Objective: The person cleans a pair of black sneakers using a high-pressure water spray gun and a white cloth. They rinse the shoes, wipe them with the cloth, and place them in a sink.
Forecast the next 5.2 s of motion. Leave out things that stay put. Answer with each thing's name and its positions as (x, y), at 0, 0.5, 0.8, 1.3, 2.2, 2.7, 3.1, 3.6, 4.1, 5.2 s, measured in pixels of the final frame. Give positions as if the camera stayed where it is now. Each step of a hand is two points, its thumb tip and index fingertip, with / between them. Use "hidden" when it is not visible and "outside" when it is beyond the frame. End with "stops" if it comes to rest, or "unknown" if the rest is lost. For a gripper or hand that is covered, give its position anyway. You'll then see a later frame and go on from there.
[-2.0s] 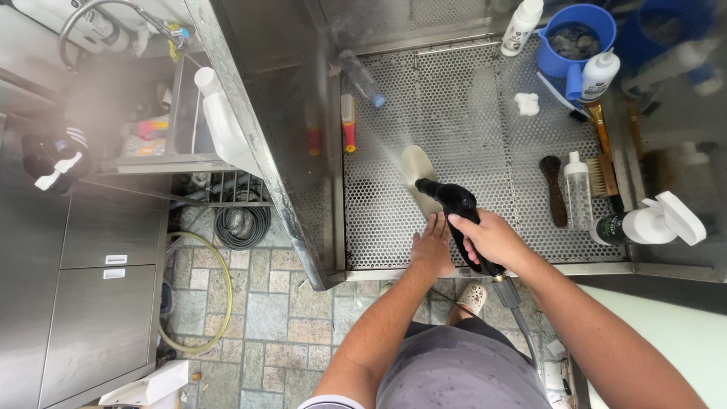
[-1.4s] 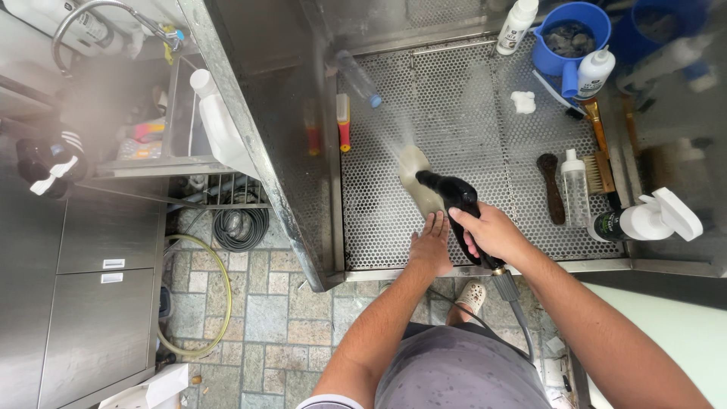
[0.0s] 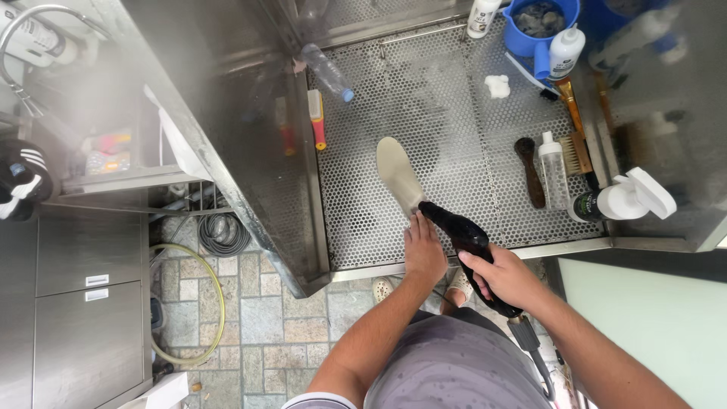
beige insole: (400, 176) (401, 175) (401, 173) (396, 175) (401, 179) (402, 181) (401, 173) (403, 178) (408, 205) (410, 210)
black high-pressure spray gun: (468, 239) (461, 235) (456, 236) (447, 227) (460, 229) (454, 207) (480, 216) (519, 233) (477, 232) (448, 216)
left hand: (441, 250)/(426, 218) (436, 252)/(426, 216) (434, 251)/(427, 215) (434, 260)/(424, 214) (429, 261)/(425, 218) (430, 261)/(426, 216) (424, 222)/(425, 200) (396, 154)/(384, 147) (399, 203)/(384, 181) (405, 207)/(393, 182)
right hand: (463, 256)/(474, 271) (453, 253)/(465, 271) (449, 255)/(463, 276) (440, 243)/(453, 265) (453, 245)/(465, 264) (445, 225)/(456, 244) (475, 247)/(472, 242) (516, 267)/(509, 260) (471, 257)/(485, 273) (442, 239)/(449, 250)

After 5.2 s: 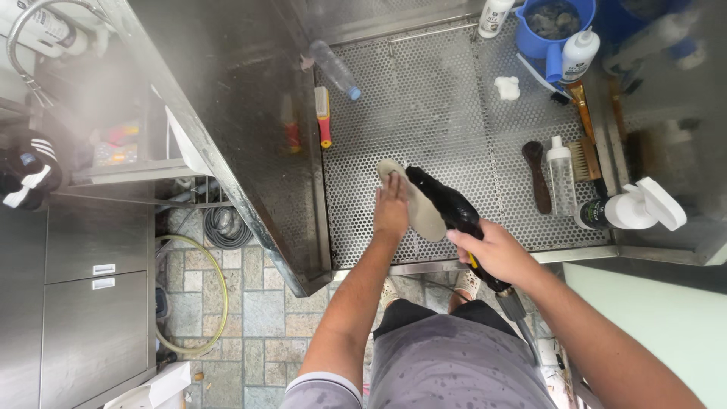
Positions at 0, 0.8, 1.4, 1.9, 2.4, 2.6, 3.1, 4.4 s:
beige insole: (416, 204) (405, 184) (404, 182) (422, 185) (412, 191) (409, 192) (412, 191) (435, 196)
black high-pressure spray gun: (457, 211) (456, 214) (454, 211) (496, 210) (488, 218) (487, 211) (496, 207) (498, 213)
left hand: (411, 202)/(400, 176) (436, 219)/(421, 188) (436, 220)/(422, 188) (419, 210)/(423, 189) (414, 218)/(428, 194) (415, 217)/(428, 194) (414, 217)/(428, 194) (447, 222)/(427, 189)
right hand: (450, 235)/(457, 246) (450, 235)/(461, 252) (447, 232)/(461, 251) (488, 236)/(496, 254) (480, 239)/(495, 258) (481, 234)/(492, 255) (487, 232)/(491, 244) (490, 237)/(503, 258)

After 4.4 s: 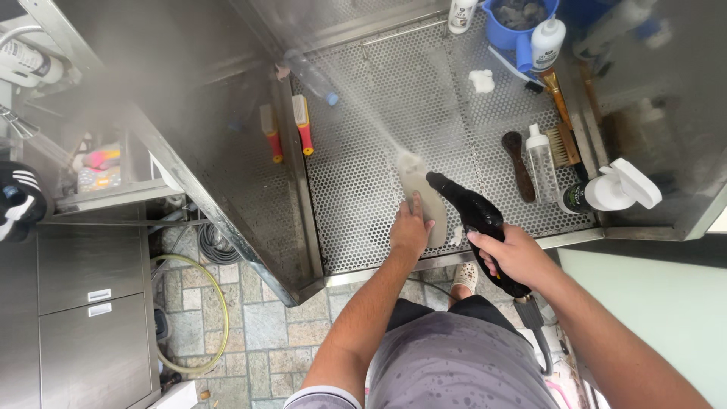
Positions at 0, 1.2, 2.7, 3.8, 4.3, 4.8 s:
beige insole: (423, 197) (378, 236) (194, 280) (72, 137) stops
black high-pressure spray gun: (478, 212) (468, 181) hidden hidden hidden (492, 176)
black sneaker with white stripes: (22, 194) (22, 194) (22, 194) (37, 223) (27, 228) (120, 379)
black sneaker with white stripes: outside outside outside outside outside (121, 317)
left hand: (434, 223)/(412, 191) (360, 266)/(361, 250) (144, 381)/(150, 371) (32, 244)/(23, 250) (8, 252)/(3, 254) (58, 367)/(63, 348)
right hand: (471, 237)/(486, 257) (469, 202)/(470, 197) (169, 282)/(169, 274) (233, 245)/(241, 234) (246, 295)/(256, 285) (288, 375)/(293, 358)

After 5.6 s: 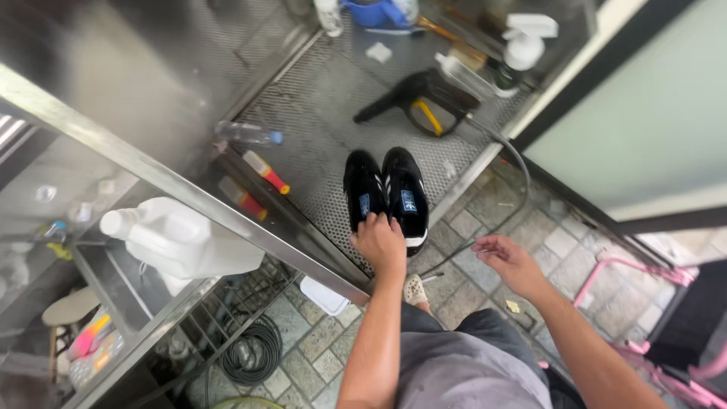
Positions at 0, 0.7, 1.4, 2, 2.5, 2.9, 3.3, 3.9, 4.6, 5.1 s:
black sneaker with white stripes: (406, 195) (446, 150) (446, 161) (443, 161) (439, 162) (437, 163) (437, 165) (438, 173) (434, 168) (432, 175)
black sneaker with white stripes: (365, 193) (392, 186) stops
left hand: (394, 220)/(386, 219) (449, 202)/(447, 202) (458, 202)/(443, 206) (455, 203)/(436, 196) (448, 193)/(431, 195) (449, 193)/(431, 197) (446, 188)/(444, 196) (425, 185)/(429, 192) (343, 371)/(344, 369) (220, 264)/(209, 266)
right hand: (484, 256)/(478, 241) (457, 178)/(443, 162) (461, 180)/(448, 152) (466, 180)/(450, 145) (461, 184)/(447, 146) (456, 182)/(445, 148) (460, 169)/(445, 147) (466, 181)/(451, 148) (454, 173)/(445, 146) (481, 157)/(475, 133)

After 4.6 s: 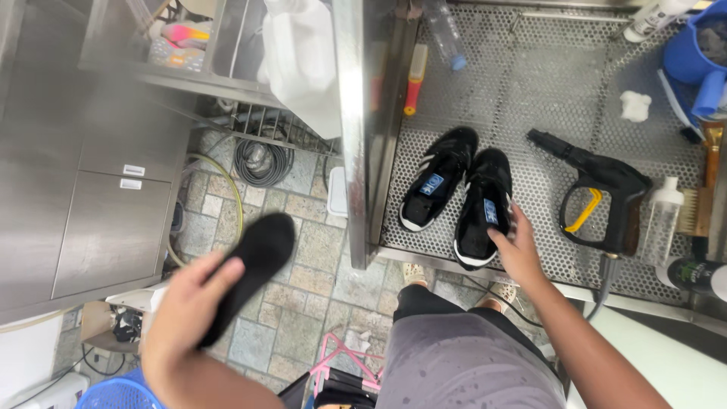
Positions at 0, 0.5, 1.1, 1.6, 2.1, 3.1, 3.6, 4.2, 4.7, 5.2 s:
black high-pressure spray gun: (605, 182) (605, 182) (604, 198) (683, 276) (678, 321) (681, 325) (669, 320) (676, 319) (672, 323) (680, 325)
black sneaker with white stripes: (484, 208) (476, 210) (494, 195) (498, 146) (512, 121) (514, 126) (507, 156) (502, 149) (511, 153) (503, 170)
left hand: (236, 268)/(242, 266) (244, 89)/(237, 80) (527, 240)/(503, 222) (502, 163)/(503, 154) (528, 139)/(524, 132) (519, 150)/(524, 153) (497, 174)/(501, 159) (500, 147)/(507, 146) (502, 143)/(518, 146) (504, 160)/(507, 160)
right hand: (491, 231)/(514, 203) (526, 245)/(548, 223) (600, 232)/(606, 229) (690, 313)/(670, 306) (691, 354)/(664, 343) (695, 360)/(656, 353) (679, 352)/(641, 335) (676, 352)/(654, 351) (668, 350)/(651, 356) (676, 348)/(667, 377)

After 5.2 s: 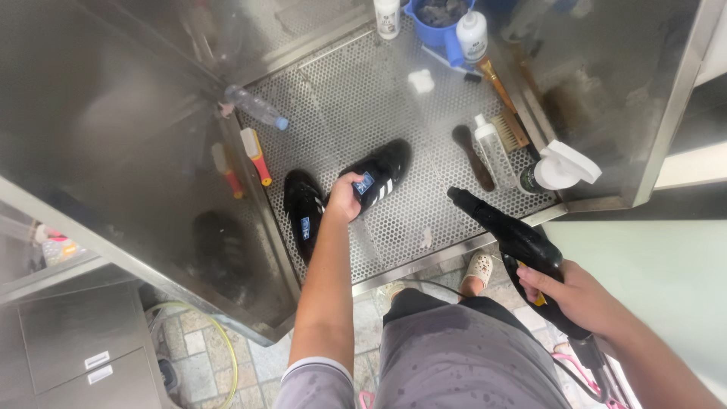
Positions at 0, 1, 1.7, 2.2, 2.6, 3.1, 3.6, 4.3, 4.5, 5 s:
black high-pressure spray gun: (523, 244) (506, 221) (519, 235) (519, 234) (524, 221) (502, 246) (501, 250) (506, 218) (513, 210) (502, 228)
black sneaker with white stripes: (376, 177) (370, 178) (360, 166) (361, 164) (367, 166) (379, 152) (377, 149) (381, 152) stops
left hand: (360, 175)/(365, 173) (373, 179)/(375, 175) (380, 185)/(368, 172) (381, 209)/(373, 206) (342, 165)/(338, 154) (369, 177)/(357, 167) (368, 172)/(355, 162) stops
right hand: (521, 269)/(535, 294) (503, 241)/(507, 260) (515, 264)/(516, 266) (516, 264)/(515, 269) (520, 249)/(520, 263) (501, 272)/(503, 282) (497, 281)/(504, 292) (505, 243)/(508, 259) (511, 239)/(508, 248) (500, 254)/(495, 262)

